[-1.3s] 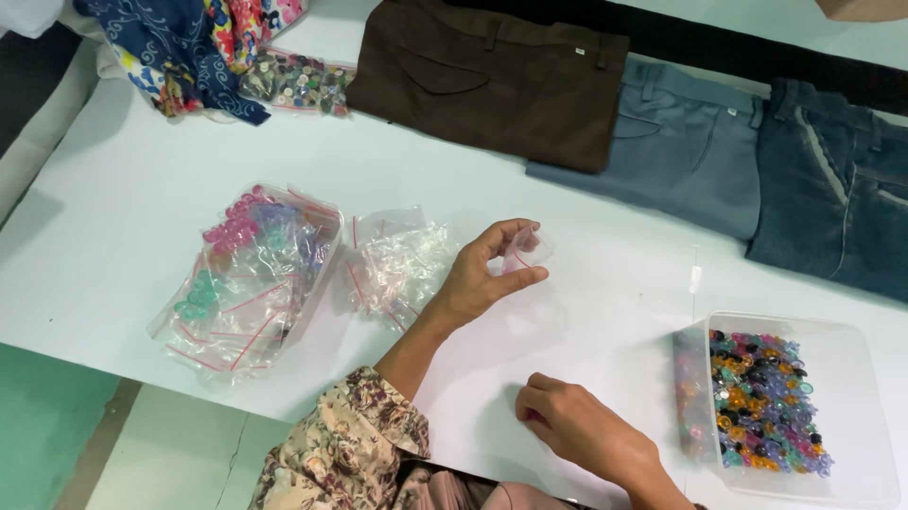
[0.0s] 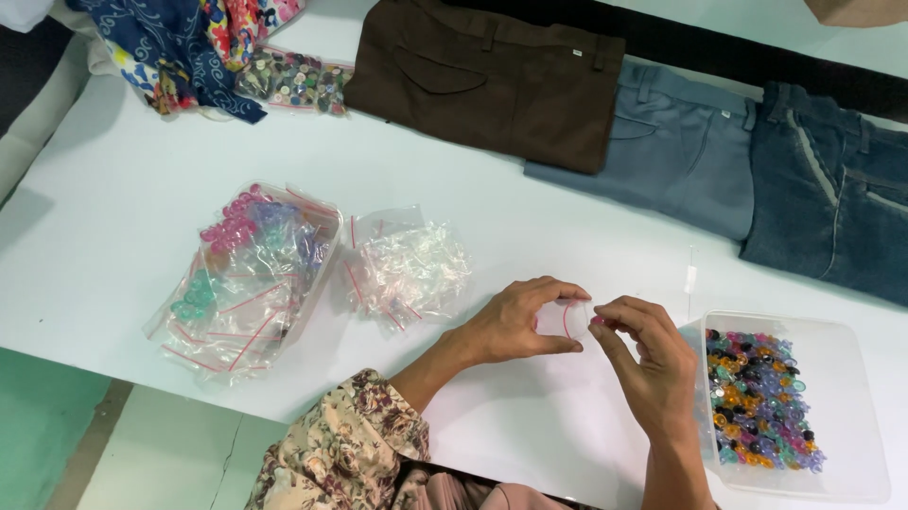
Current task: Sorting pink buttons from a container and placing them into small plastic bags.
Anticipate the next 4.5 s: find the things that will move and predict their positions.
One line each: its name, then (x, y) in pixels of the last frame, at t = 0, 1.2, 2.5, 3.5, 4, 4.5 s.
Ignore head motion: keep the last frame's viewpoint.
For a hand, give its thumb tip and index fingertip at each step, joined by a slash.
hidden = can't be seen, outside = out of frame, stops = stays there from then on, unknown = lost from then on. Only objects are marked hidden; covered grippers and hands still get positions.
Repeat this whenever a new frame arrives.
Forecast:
small clear zip bag: (572, 320) (594, 291) (592, 289) (586, 292) (589, 306) (593, 310)
bunch of pink buttons: (597, 322) (576, 326) (568, 316) (568, 322) (571, 333) (582, 337)
left hand: (581, 352)/(589, 300) (577, 322)/(576, 310) (567, 301)/(560, 306) (575, 311)/(570, 307) (576, 324)/(573, 318) (579, 331)/(574, 324)
right hand: (595, 329)/(600, 313) (602, 302)/(597, 306) (576, 305)/(573, 308) (574, 309)/(571, 308) (604, 301)/(604, 298) (595, 306)/(599, 306)

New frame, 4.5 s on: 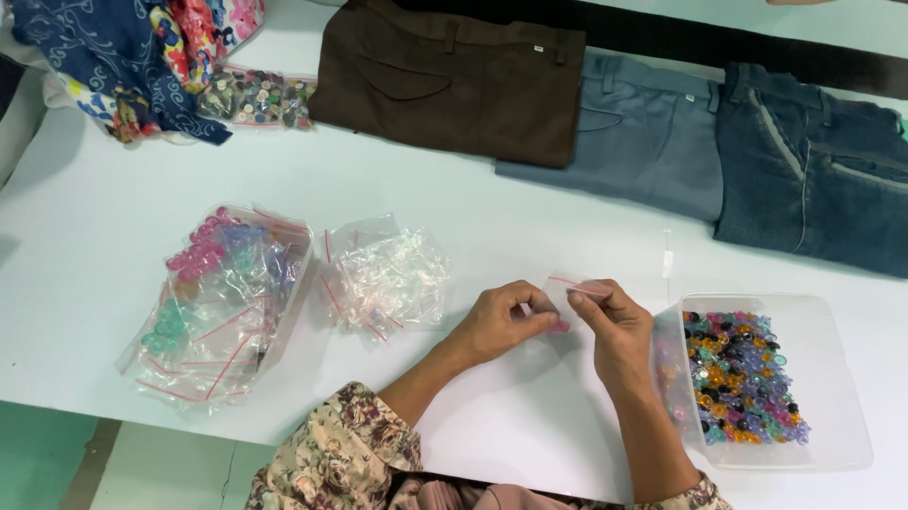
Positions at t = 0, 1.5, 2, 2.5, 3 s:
small clear zip bag: (567, 300) (451, 356) (222, 249) (147, 312) (177, 305)
bunch of pink buttons: (559, 327) (447, 379) (223, 270) (132, 300) (169, 300)
left hand: (555, 322)/(551, 316) (439, 343)/(442, 327) (261, 347)/(243, 322) (171, 372)/(175, 352) (199, 356)/(212, 349)
right hand: (569, 296)/(573, 295) (491, 338)/(487, 339) (246, 220)/(246, 219) (195, 371)/(178, 358) (214, 372)/(204, 361)

